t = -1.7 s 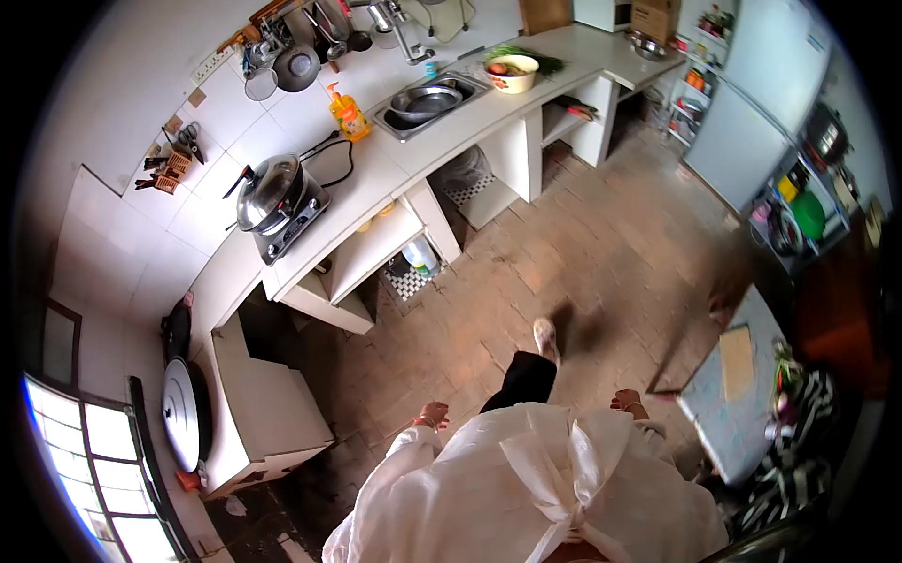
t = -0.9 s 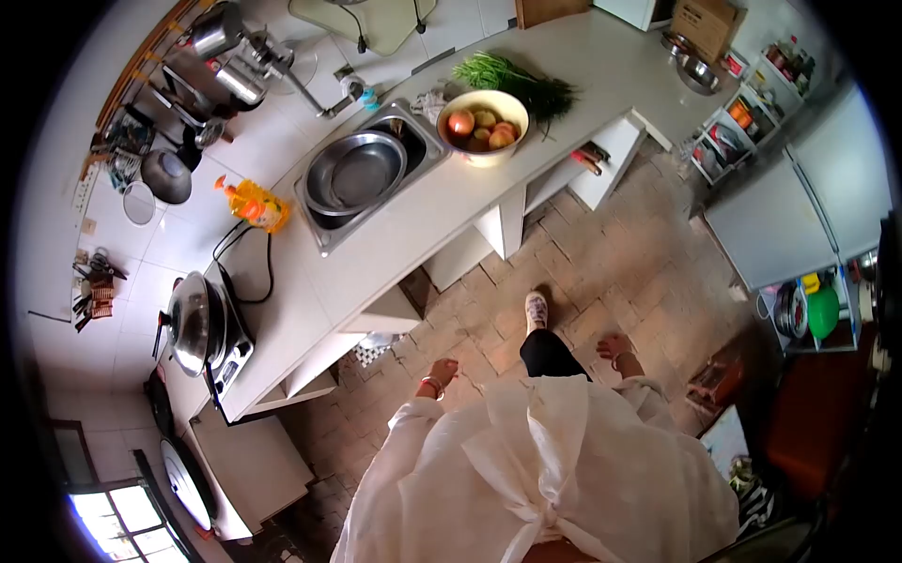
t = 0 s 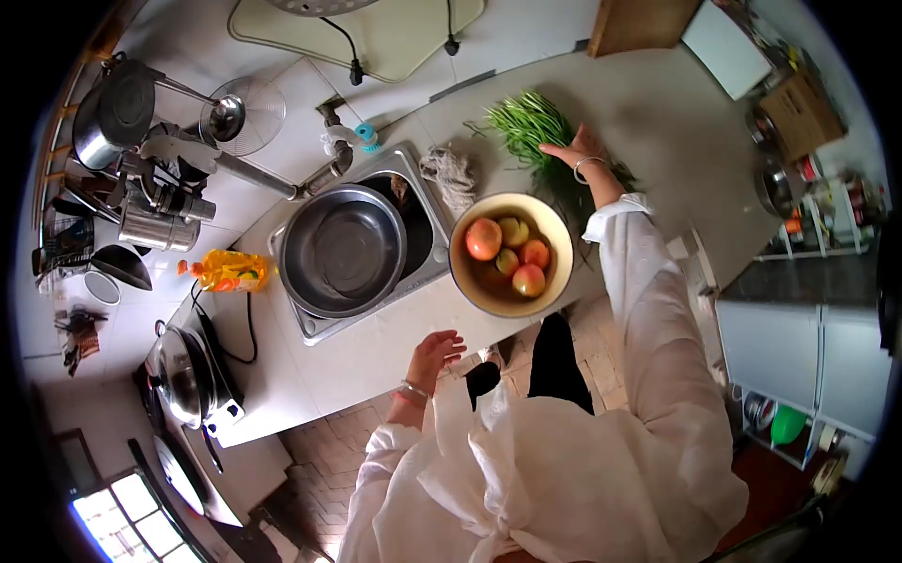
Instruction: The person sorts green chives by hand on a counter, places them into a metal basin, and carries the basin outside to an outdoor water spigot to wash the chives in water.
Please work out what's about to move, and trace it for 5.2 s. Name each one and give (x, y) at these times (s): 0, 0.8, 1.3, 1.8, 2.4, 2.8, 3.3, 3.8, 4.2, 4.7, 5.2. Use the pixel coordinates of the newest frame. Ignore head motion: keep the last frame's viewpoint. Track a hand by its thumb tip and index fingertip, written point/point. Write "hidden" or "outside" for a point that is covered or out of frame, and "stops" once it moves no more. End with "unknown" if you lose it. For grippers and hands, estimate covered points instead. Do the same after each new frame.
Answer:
bunch of green chives: (552, 148) (585, 134) (665, 137) (711, 167) (712, 184) (712, 188) (736, 236) (681, 218) (496, 249) (432, 292) (474, 236)
yellow enamel bowl of tomatoes: (510, 255) (514, 250) (515, 233) (497, 139) (480, 114) (474, 108) stops
grey dishcloth: (448, 175) (448, 175) (448, 175) (448, 175) (448, 175) (448, 175) (448, 175) (448, 175) (448, 175) (454, 167) (582, 162)
short chive piece: hidden hidden (544, 126) (544, 126) (544, 126) (544, 126) (570, 156) (606, 202) (494, 221) hidden hidden
left hand: (450, 341)/(455, 333) (496, 302)/(504, 293) (517, 283)/(515, 273) (506, 181)/(501, 170) (497, 148)/(495, 140) (505, 124)/(510, 127) (547, 139)/(548, 137) (612, 210)/(614, 195) (501, 252)/(507, 236) (430, 302)/(427, 275) (461, 248)/(455, 226)
right hand: (545, 150)/(586, 124) (579, 121)/(587, 113) (671, 122)/(660, 124) (715, 161)/(700, 160) (720, 180)/(703, 175) (719, 186)/(703, 182) (743, 229)/(727, 225) (683, 219)/(672, 213) (502, 279)/(502, 233) (481, 168)/(483, 162) (611, 143)/(607, 141)

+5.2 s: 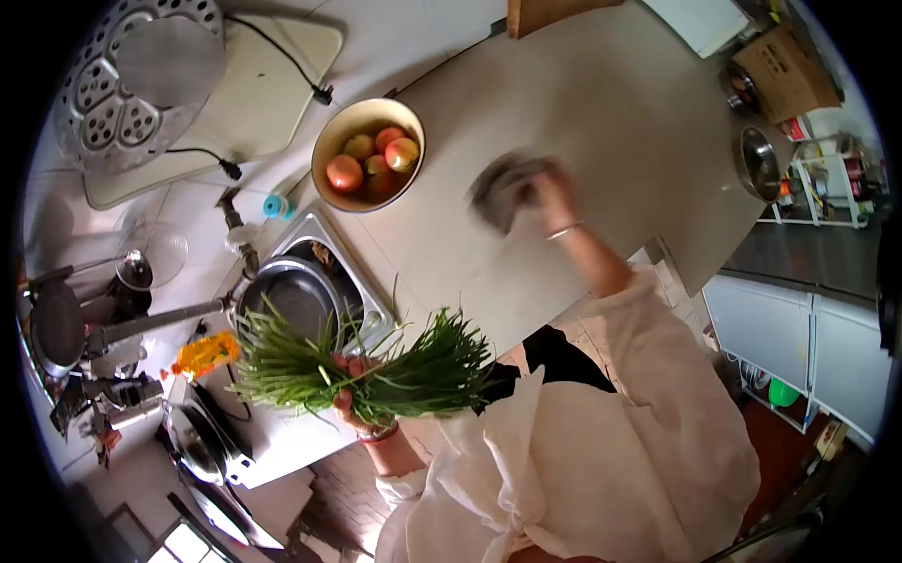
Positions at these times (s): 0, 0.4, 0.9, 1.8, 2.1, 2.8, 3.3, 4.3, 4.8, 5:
bunch of green chives: (359, 372) (336, 389) (289, 468) (301, 453) (331, 416) (292, 428) (287, 474) (413, 471) (726, 417) (766, 405)
grey dishcloth: (505, 190) (558, 87) (424, 260) (398, 358) (398, 358) (439, 294) (434, 239) (455, 312) hidden hidden
left hand: (345, 397)/(340, 363) (317, 415)/(313, 383) (279, 506)/(261, 475) (306, 469)/(303, 427) (339, 431)/(350, 404) (279, 444)/(282, 401) (266, 498)/(257, 467) (371, 476)/(380, 430) (738, 417)/(751, 395) (765, 413)/(771, 395)
right hand: (533, 172)/(529, 167) (539, 115)/(556, 100) (446, 307)/(437, 290) (377, 417)/(373, 409) (351, 438)/(347, 433) (442, 324)/(445, 295) (446, 266)/(440, 249) (454, 314)/(457, 281) (742, 461)/(762, 433) (758, 462)/(780, 447)

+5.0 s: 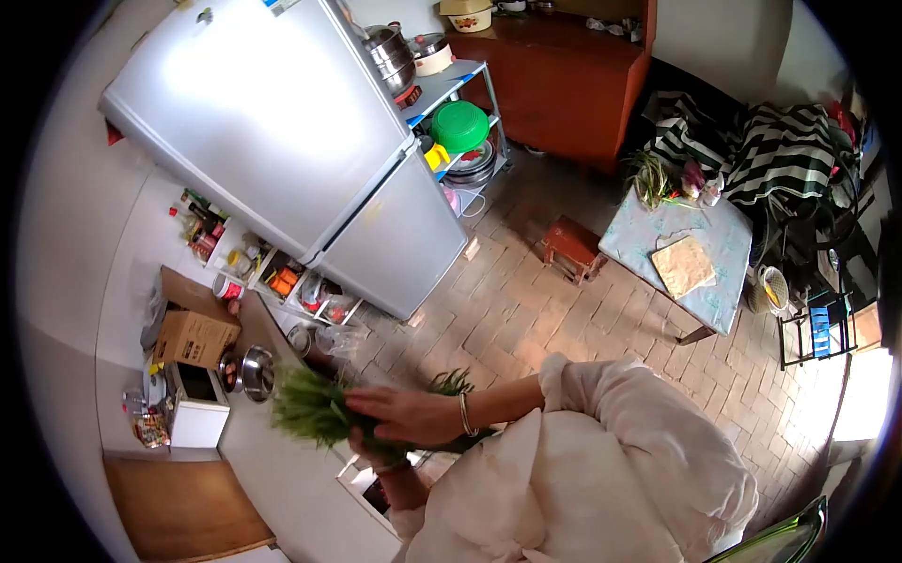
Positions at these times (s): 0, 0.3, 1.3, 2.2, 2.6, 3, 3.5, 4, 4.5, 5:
bunch of green chives: (352, 412) (381, 261) (455, 131) (456, 155) (454, 162) (455, 163) (458, 161) (466, 152) (474, 104) (465, 78)
red-rimmed floral enamel tray: hidden hidden hidden hidden hidden (491, 138) (493, 129) (513, 145) (568, 76) (596, 21)
left hand: (349, 430)/(350, 394) (385, 270)/(394, 246) (468, 135)/(471, 139) (464, 156)/(464, 158) (464, 163)/(464, 166) (464, 164)/(465, 167) (464, 162)/(467, 165) (471, 154)/(474, 158) (480, 113)/(485, 116) (471, 82)/(476, 85)
right hand: (380, 432)/(350, 400) (407, 278)/(392, 242) (501, 115)/(493, 113) (490, 159)/(485, 164) (485, 168)/(482, 173) (483, 156)/(483, 161) (491, 145)/(495, 152) (529, 168)/(537, 176) (591, 108)/(588, 112) (631, 51)/(630, 56)

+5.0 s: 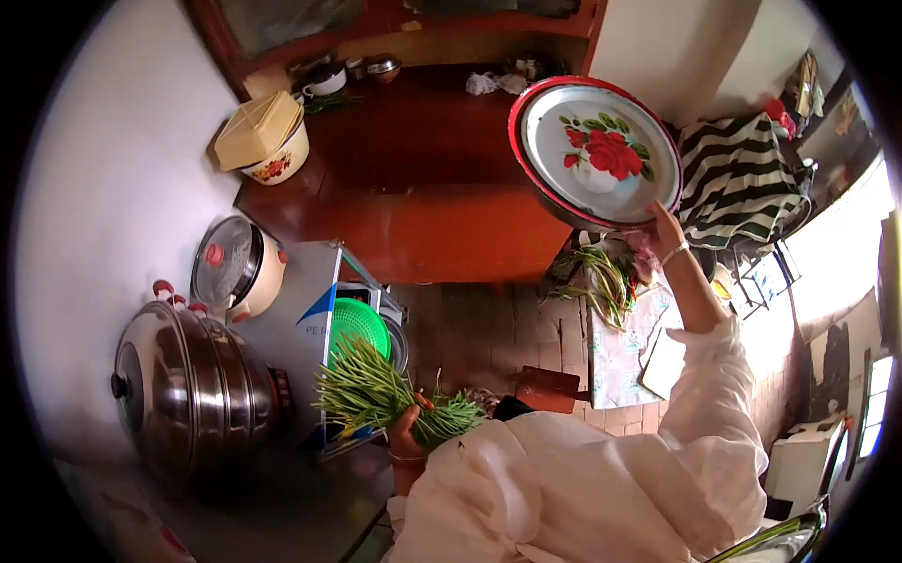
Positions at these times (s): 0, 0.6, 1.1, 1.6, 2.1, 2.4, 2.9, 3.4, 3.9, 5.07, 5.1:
bunch of green chives: (390, 398) (356, 414) (348, 424) (353, 445) (350, 446) (357, 423) (382, 350) (559, 339) (657, 453) (755, 545) (758, 541)
red-rimmed floral enamel tray: (595, 151) (544, 135) (540, 111) (350, 236) (355, 182) (368, 156) (406, 164) (406, 164) (406, 164) hidden hidden
large deep steel basin: (571, 214) (537, 184) (550, 173) (543, 143) (543, 143) (543, 143) (543, 143) (558, 294) (655, 438) (754, 540) (759, 537)
left hand: (414, 410)/(423, 405) (393, 421)/(395, 409) (387, 428)/(390, 418) (392, 451)/(396, 444) (394, 450)/(398, 443) (400, 429)/(404, 423) (411, 365)/(413, 352) (535, 302)/(564, 265) (660, 437)/(642, 425) (758, 526)/(752, 529) (762, 524)/(757, 527)
right hand: (651, 203)/(644, 209) (611, 152)/(613, 159) (621, 101)/(623, 110) (456, 188)/(454, 192) (420, 182)/(430, 180) (406, 175)/(418, 179) (581, 172)/(568, 189) (573, 362)/(568, 358) (640, 496)/(637, 490) (733, 561)/(734, 556) (736, 559)/(737, 554)

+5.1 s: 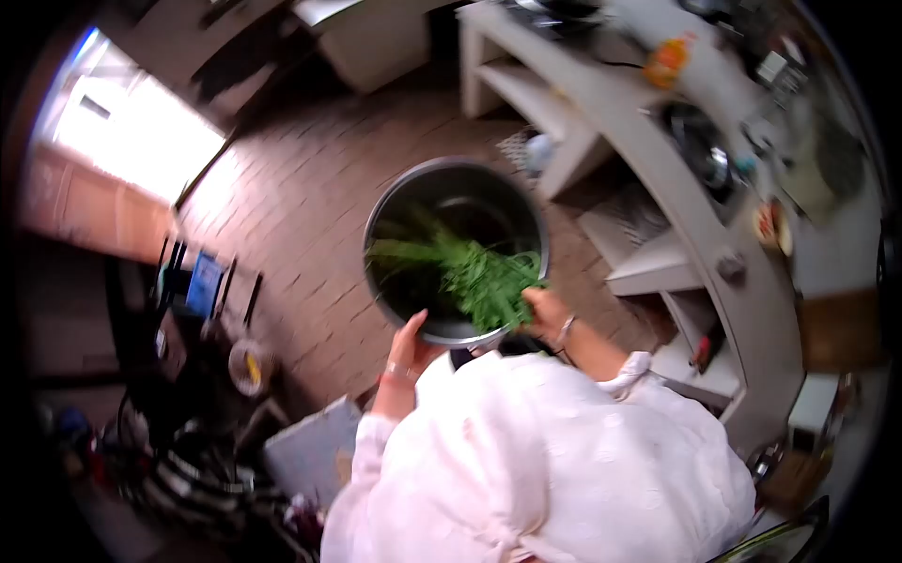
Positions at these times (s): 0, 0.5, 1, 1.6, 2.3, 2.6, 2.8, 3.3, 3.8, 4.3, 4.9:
bunch of green chives: (465, 274) (347, 165) (357, 115) (445, 85) (449, 77) (466, 92) (486, 80) (492, 45) stops
large deep steel basin: (457, 251) (336, 151) (353, 91) (421, 55) (440, 61) (446, 46) (463, 37) (484, 36) stops
left hand: (425, 311)/(436, 316) (333, 199)/(335, 200) (330, 124)/(329, 124) (356, 75)/(366, 72) (374, 68)/(383, 70) (384, 49)/(387, 49) (405, 35)/(410, 37) (432, 30)/(435, 34) (440, 11)/(435, 3) (476, 12)/(478, 12) (473, 2)/(475, 5)
right hand: (521, 291)/(510, 295) (444, 69)/(437, 68) (342, 95)/(361, 89) (453, 33)/(469, 35) (466, 14)/(472, 20) (494, 27)/(500, 30) (502, 18)/(507, 22) (449, 10)/(456, 5) (487, 3)/(483, 7) (489, 1)/(484, 4) outside

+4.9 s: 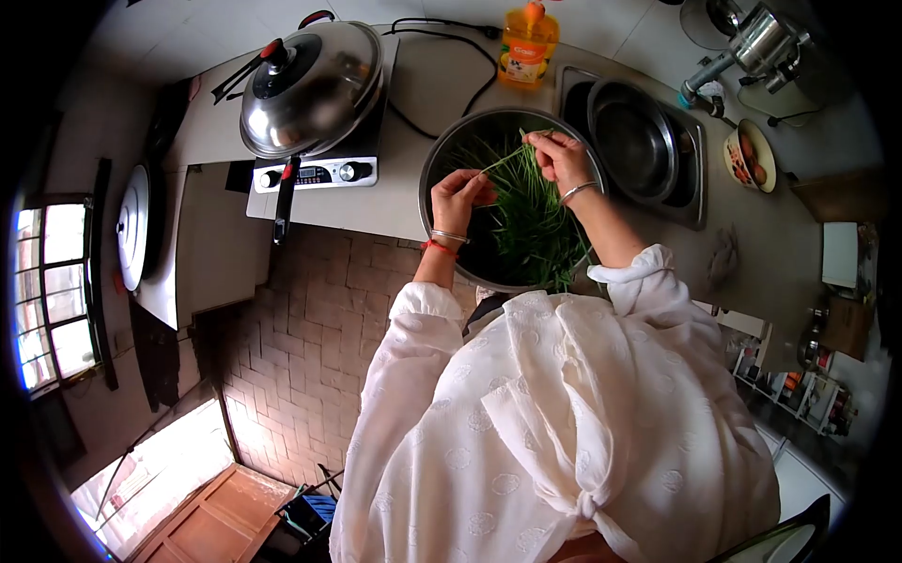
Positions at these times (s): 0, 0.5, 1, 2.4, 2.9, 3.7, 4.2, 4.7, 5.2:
large deep steel basin: (513, 198) (513, 198) (513, 198) (491, 202) (489, 197) (493, 194) (498, 198) (491, 200) (481, 203)
shallow steel basin: (633, 139) (633, 139) (633, 139) (651, 145) (691, 191) (619, 176) (589, 116) (658, 139) (692, 219)
thin wilted chive strand: (507, 155) (557, 142) (672, 262) (660, 257) (660, 257) (660, 257) (660, 257) (660, 257) hidden
left hand: (481, 176)/(485, 176) (470, 171)/(471, 173) (495, 188)/(487, 154) (508, 273)/(503, 268) (468, 266)/(466, 254) (470, 265)/(456, 244) (481, 277)/(453, 253) (480, 274)/(480, 263) (477, 282)/(478, 283)
right hand: (533, 135)/(527, 140) (566, 148)/(558, 154) (692, 244)/(686, 254) (686, 183)/(691, 186) (724, 240)/(730, 246) (699, 178)/(693, 176) (656, 94)/(659, 71) (708, 188)/(710, 197) (704, 272)/(703, 274)

